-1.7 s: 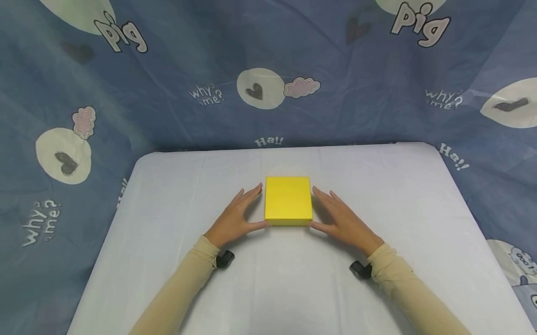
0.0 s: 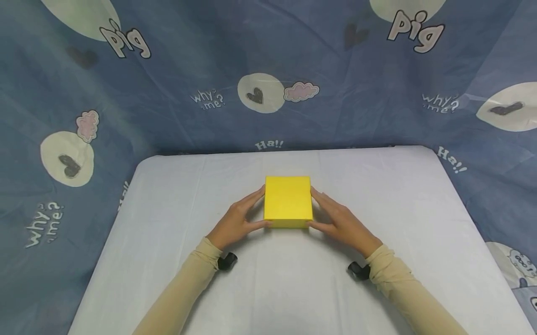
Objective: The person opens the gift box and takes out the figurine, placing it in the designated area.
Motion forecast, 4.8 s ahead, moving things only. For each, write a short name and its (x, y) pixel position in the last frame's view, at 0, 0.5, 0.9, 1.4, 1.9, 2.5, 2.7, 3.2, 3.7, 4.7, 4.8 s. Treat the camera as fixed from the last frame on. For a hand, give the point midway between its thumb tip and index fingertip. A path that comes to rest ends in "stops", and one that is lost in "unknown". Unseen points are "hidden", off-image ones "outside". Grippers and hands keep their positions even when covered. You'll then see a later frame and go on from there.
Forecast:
yellow gift box lid: (289, 198) (283, 195) (268, 194) (246, 197) (230, 196) (225, 192) (225, 196) (226, 200) (225, 204) stops
left hand: (262, 206) (255, 202) (239, 203) (219, 206) (200, 199) (197, 197) (197, 199) (198, 199) (198, 204) stops
right hand: (301, 206) (297, 203) (283, 204) (266, 199) (250, 198) (239, 195) (239, 199) (242, 198) (239, 196) stops

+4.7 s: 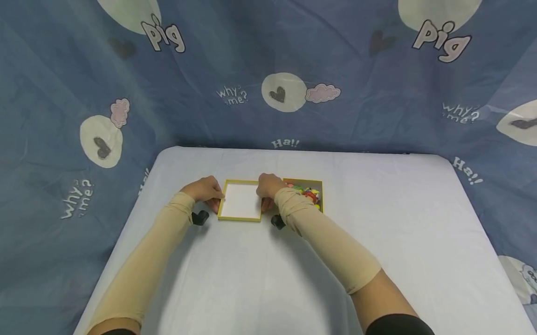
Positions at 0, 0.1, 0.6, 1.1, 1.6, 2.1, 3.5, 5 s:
left hand: (216, 199) (216, 199) (214, 202) (217, 196) (247, 193) (273, 194) (281, 197) (283, 197)
right hand: (254, 190) (254, 190) (253, 192) (251, 197) (273, 196) (288, 195) stops

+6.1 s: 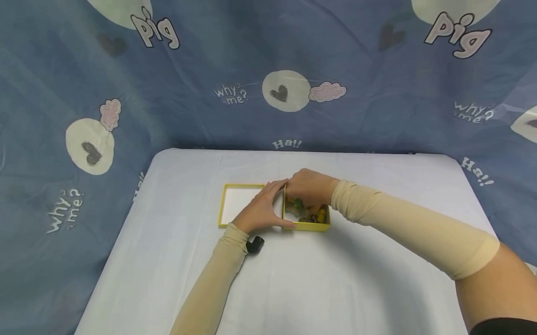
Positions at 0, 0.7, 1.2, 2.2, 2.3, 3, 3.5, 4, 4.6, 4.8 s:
yellow bear figurine in green pot: (295, 201) (295, 201) (296, 202) (295, 201) (295, 200) (299, 197) (300, 196) (308, 194) (316, 194) (319, 193)
right hand: (293, 203) (290, 201) (290, 201) (285, 203) (285, 203) (289, 199) (291, 197) (299, 196) (308, 197) (311, 196)

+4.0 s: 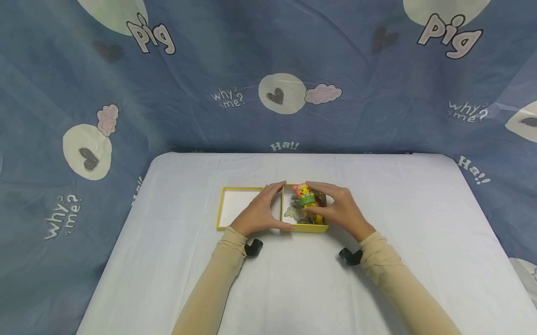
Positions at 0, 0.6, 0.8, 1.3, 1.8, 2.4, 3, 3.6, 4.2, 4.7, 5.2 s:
yellow bear figurine in green pot: (305, 195) (313, 195) (316, 195) (325, 195) (335, 196) (345, 198) (350, 199) stops
right hand: (297, 198) (305, 198) (309, 198) (316, 197) (325, 198) (335, 200) (340, 200) (342, 201) stops

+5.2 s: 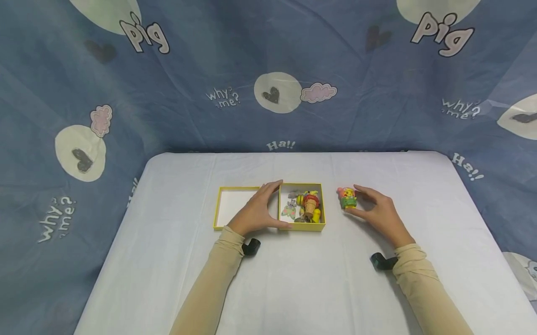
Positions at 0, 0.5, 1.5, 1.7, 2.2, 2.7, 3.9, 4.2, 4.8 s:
right hand: (341, 198) (341, 196) (313, 198) (306, 200) (299, 205) (299, 209) (297, 205) stops

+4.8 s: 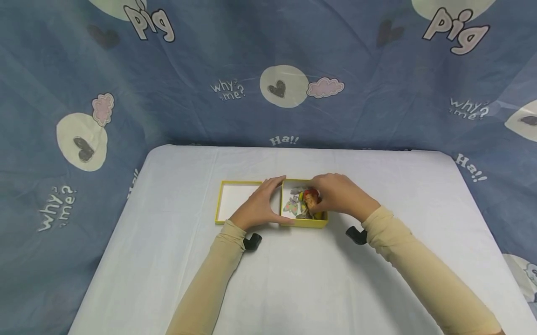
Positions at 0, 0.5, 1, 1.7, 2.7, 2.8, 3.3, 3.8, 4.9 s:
red and tan ice cream cone figurine: (311, 199) (313, 200) (324, 202) (340, 211) (354, 220) stops
right hand: (300, 200) (302, 199) (313, 203) (330, 212) (344, 222) stops

